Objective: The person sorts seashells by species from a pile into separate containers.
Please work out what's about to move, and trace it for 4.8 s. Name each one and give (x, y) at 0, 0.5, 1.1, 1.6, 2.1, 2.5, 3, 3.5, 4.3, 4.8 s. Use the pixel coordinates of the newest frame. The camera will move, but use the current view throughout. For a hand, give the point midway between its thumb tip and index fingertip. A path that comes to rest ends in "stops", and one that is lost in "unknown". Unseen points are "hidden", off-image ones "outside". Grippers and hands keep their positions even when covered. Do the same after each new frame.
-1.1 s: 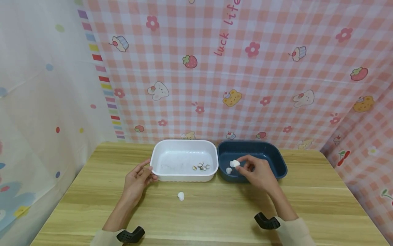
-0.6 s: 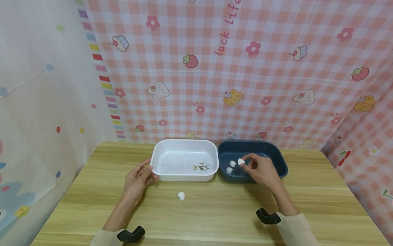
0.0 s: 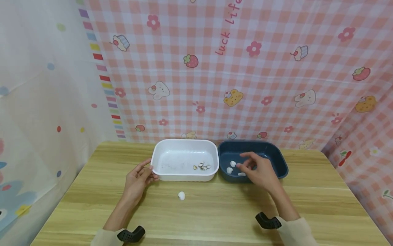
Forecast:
small white seashell: (182, 195) (182, 195) (182, 195) (182, 195) (182, 195) (182, 195) (181, 195) (182, 197) (198, 188) (211, 177)
right hand: (235, 159) (224, 167) (210, 176) (198, 184) (188, 190) (182, 191) (181, 193) (182, 195) (196, 186) (209, 176)

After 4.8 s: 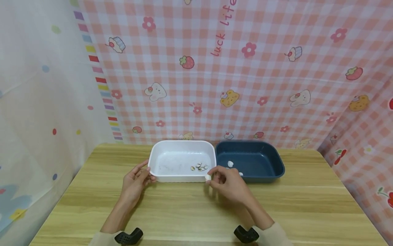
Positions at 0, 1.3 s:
small white seashell: (208, 178) (238, 160)
right hand: (206, 177) (234, 160)

